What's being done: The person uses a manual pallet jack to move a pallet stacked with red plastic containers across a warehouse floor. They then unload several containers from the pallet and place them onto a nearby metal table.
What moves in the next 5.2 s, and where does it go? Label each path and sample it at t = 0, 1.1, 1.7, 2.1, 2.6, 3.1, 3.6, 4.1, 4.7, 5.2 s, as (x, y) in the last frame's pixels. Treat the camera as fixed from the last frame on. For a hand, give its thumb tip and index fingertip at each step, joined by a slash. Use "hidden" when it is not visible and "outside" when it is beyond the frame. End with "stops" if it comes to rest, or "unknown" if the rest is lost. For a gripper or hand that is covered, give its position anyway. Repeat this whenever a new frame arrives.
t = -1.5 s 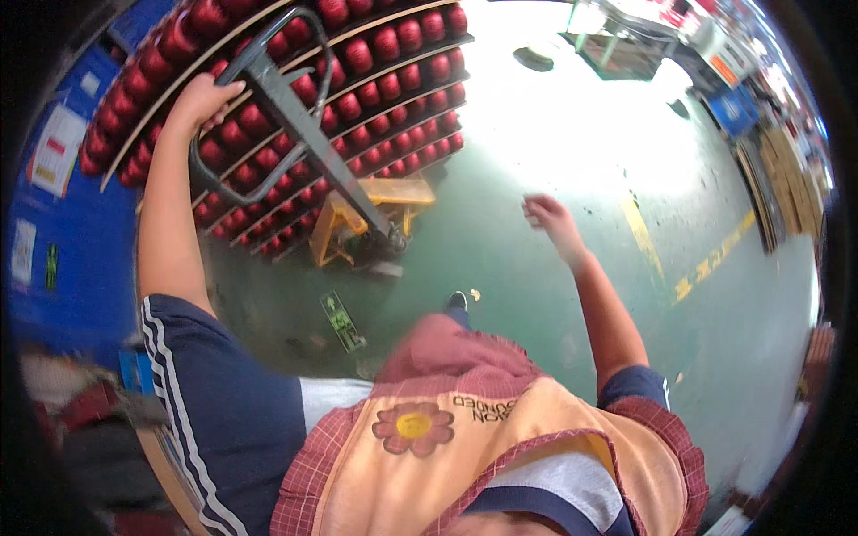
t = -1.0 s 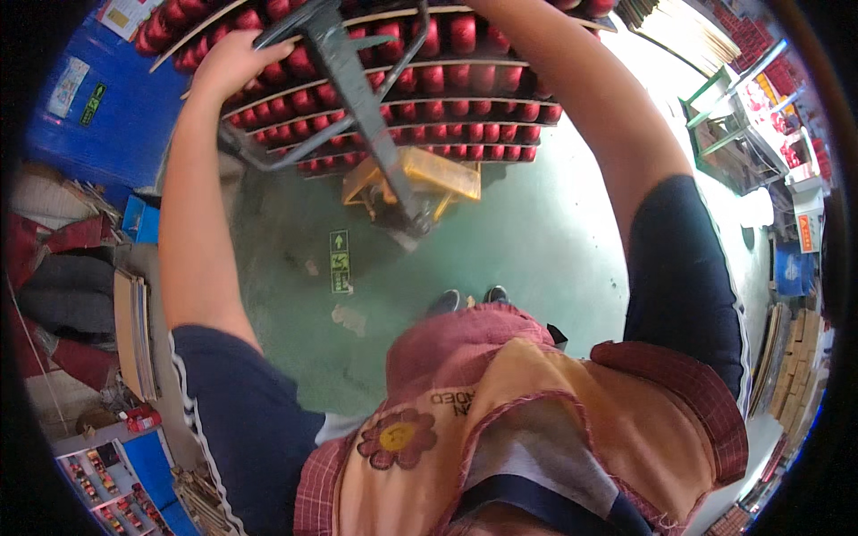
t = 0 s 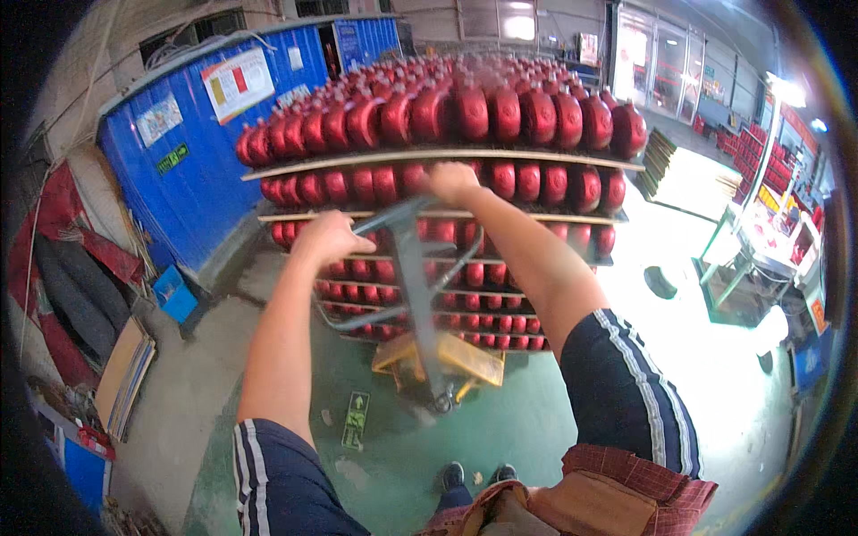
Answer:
yellow pallet jack with black handle: (420, 315) (423, 317) (424, 364) (412, 504) (404, 507) (407, 535) (349, 528) (354, 512) (306, 459) (372, 324)
pallet stacked with red containers: (440, 208) (440, 208) (440, 208) (440, 208) (431, 248) (453, 271) (429, 262) (413, 252) (403, 236) (437, 211)
left hand: (370, 253)/(347, 244) (370, 239)/(346, 239) (364, 313)/(346, 289) (381, 511)/(362, 505) outside/(353, 518) outside/(319, 535) (290, 526)/(280, 506) (284, 533)/(275, 518) (240, 461)/(226, 430) (289, 230)/(291, 218)
right hand: (419, 176)/(437, 187) (434, 169)/(454, 186) (490, 232)/(503, 234) (522, 477)/(540, 471) (482, 535)/(506, 523) outside outside outside (463, 504)/(459, 491) (464, 225)/(471, 209)

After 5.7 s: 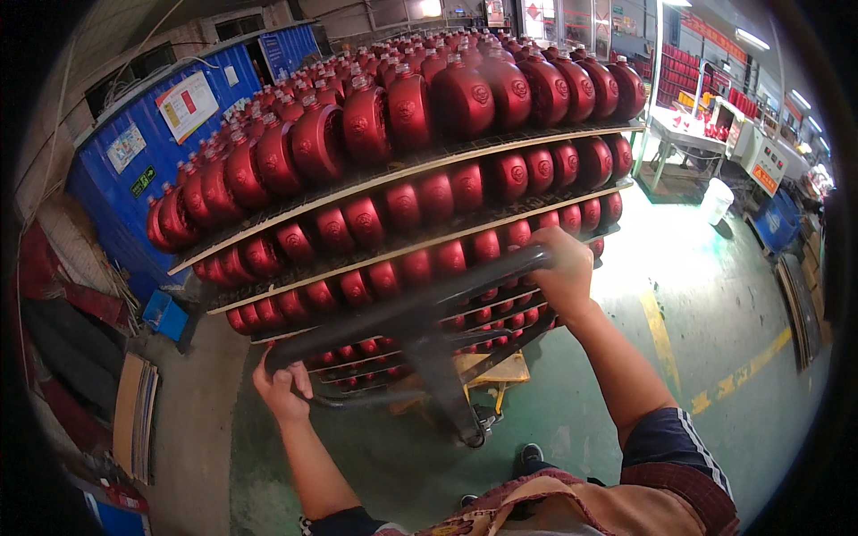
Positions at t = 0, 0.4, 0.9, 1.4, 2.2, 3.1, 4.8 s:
yellow pallet jack with black handle: (440, 368) (453, 359) (483, 321) (492, 322) (478, 299) (466, 296) (403, 213)
pallet stacked with red containers: (402, 208) (404, 205) (419, 204) (423, 207) (428, 190) (480, 205) (477, 162)
left hand: (280, 372)/(290, 351) (299, 405)/(300, 400) (372, 449)/(359, 452) (435, 443)/(416, 453) (416, 450)/(422, 453) (341, 350)/(343, 353) (328, 191)/(320, 192)
right hand: (531, 262)/(534, 243) (515, 238)/(523, 226) (467, 213)/(479, 203) (435, 198)/(446, 190) (427, 200)/(438, 192) (441, 164)/(438, 148) (436, 133)/(441, 127)

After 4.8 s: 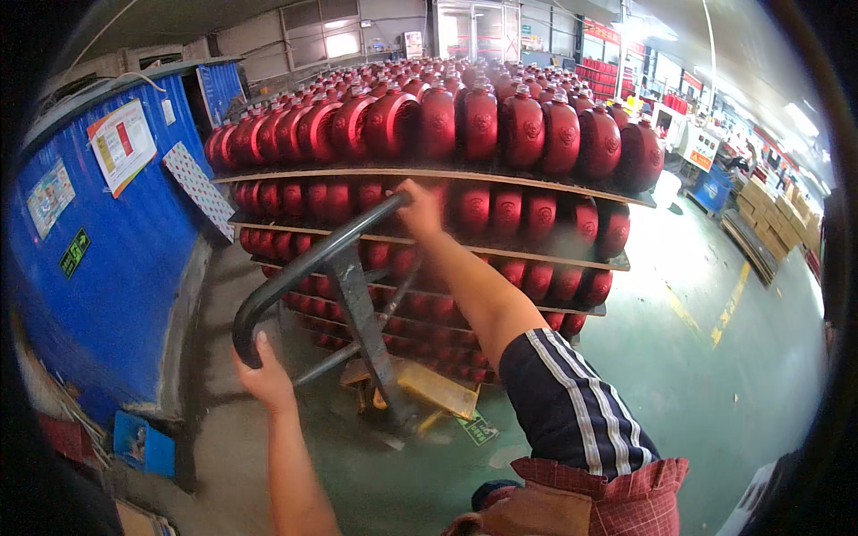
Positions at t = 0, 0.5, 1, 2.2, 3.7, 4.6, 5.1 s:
yellow pallet jack with black handle: (371, 342) (339, 302) (317, 259) (326, 225) (370, 191) (407, 179) (415, 165)
pallet stacked with red containers: (432, 214) (393, 207) (374, 174) (376, 159) (410, 131) (455, 119) (455, 106)
left hand: (255, 335)/(243, 334) (249, 286)/(243, 282) (249, 231)/(246, 231) (277, 177)/(274, 182) (373, 132)/(376, 134) (405, 131)/(406, 134) (415, 125)/(417, 128)
right hand: (392, 202)/(399, 191) (398, 186)/(394, 173) (393, 168)/(388, 155) (409, 147)/(412, 137) (440, 153)/(441, 148) (478, 148)/(480, 141) (497, 136)/(498, 136)

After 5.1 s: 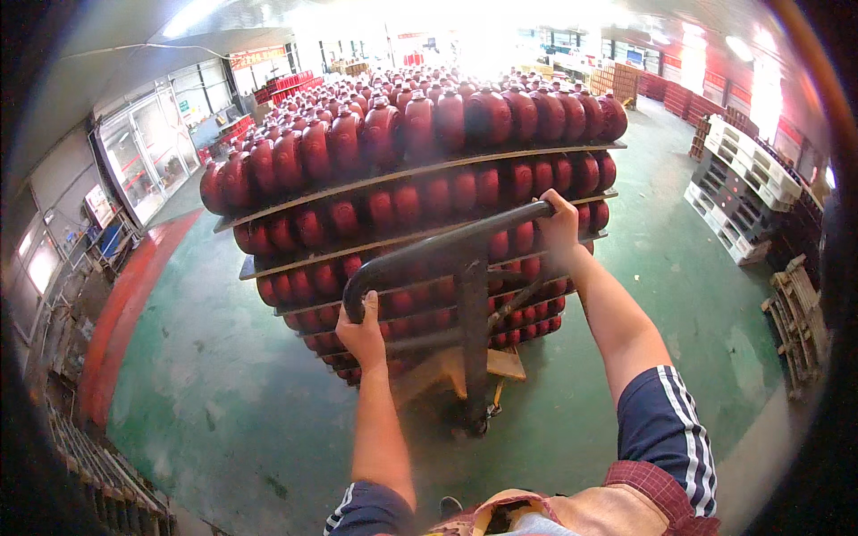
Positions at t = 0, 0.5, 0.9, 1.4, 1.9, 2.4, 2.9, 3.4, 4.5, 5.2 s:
yellow pallet jack with black handle: (472, 338) (476, 307) (492, 287) (451, 275) (433, 260) (428, 259) (422, 264) (427, 255) stops
pallet stacked with red containers: (416, 208) (435, 192) (467, 180) (437, 175) (427, 164) (421, 189) (399, 189) (398, 166) (467, 171) (472, 173)
left hand: (369, 293)/(368, 295) (379, 280)/(376, 290) (388, 266)/(386, 277) (356, 240)/(358, 251) (343, 225)/(342, 235) (350, 216)/(349, 224) (364, 217)/(360, 221) (366, 225)/(364, 224) (320, 226)/(318, 235) (308, 222)/(324, 237)
right hand: (536, 204)/(542, 204) (518, 185)/(527, 185) (506, 181)/(512, 175) (491, 175)/(495, 169) (474, 171)/(483, 166) (487, 163)/(488, 154) (494, 165)/(496, 161) (495, 169)/(499, 165) (459, 176)/(470, 165) (459, 172)/(471, 176)

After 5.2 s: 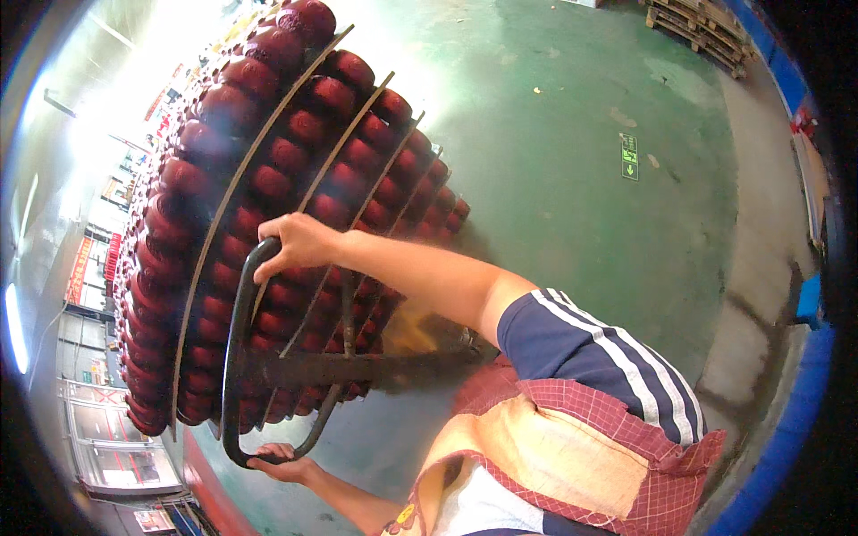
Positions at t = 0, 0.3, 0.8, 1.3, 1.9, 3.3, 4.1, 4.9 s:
yellow pallet jack with black handle: (342, 368) (343, 368) (330, 372) (310, 371) (310, 372) (328, 372) (318, 380) (330, 373)
pallet stacked with red containers: (275, 228) (276, 232) (252, 257) (238, 261) (239, 264) (240, 252) stops
left hand: (244, 463)/(265, 451) (244, 465)/(266, 456) (263, 451)/(283, 448) (270, 449)/(291, 446) (274, 447)/(295, 445) (302, 478)/(312, 473) (310, 471)/(326, 464) (307, 474)/(320, 468)
right hand: (258, 283)/(274, 254) (259, 284)/(274, 253) (284, 252)/(293, 233) (297, 244)/(304, 225) (305, 235)/(311, 217) (277, 309)/(346, 323) (298, 308)/(358, 310) (356, 325)/(374, 329)

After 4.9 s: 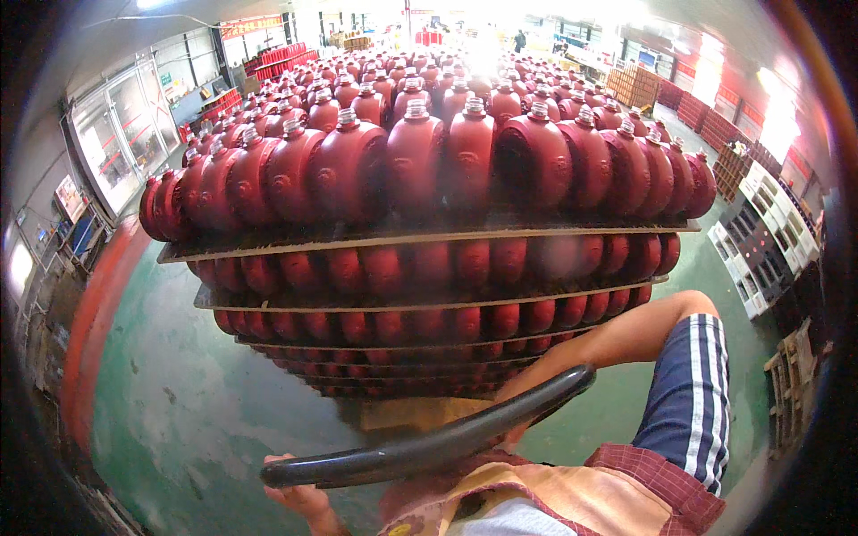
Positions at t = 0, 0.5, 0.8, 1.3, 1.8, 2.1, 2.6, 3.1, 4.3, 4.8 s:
left hand: (276, 468)/(288, 469) (267, 472)/(270, 462) (267, 476)/(266, 458) (262, 471)/(260, 457) (276, 448)/(290, 458) (283, 448)/(295, 458) (284, 452)/(294, 455) (297, 455)/(299, 452) (297, 458)/(298, 454) (288, 455)/(295, 453)
right hand: (519, 448)/(508, 452) (516, 439)/(514, 445) (514, 439)/(514, 445) (591, 361)/(539, 377) (591, 380)/(573, 349) (570, 374)/(571, 351) (565, 378)/(571, 354) (562, 380)/(573, 351) stops

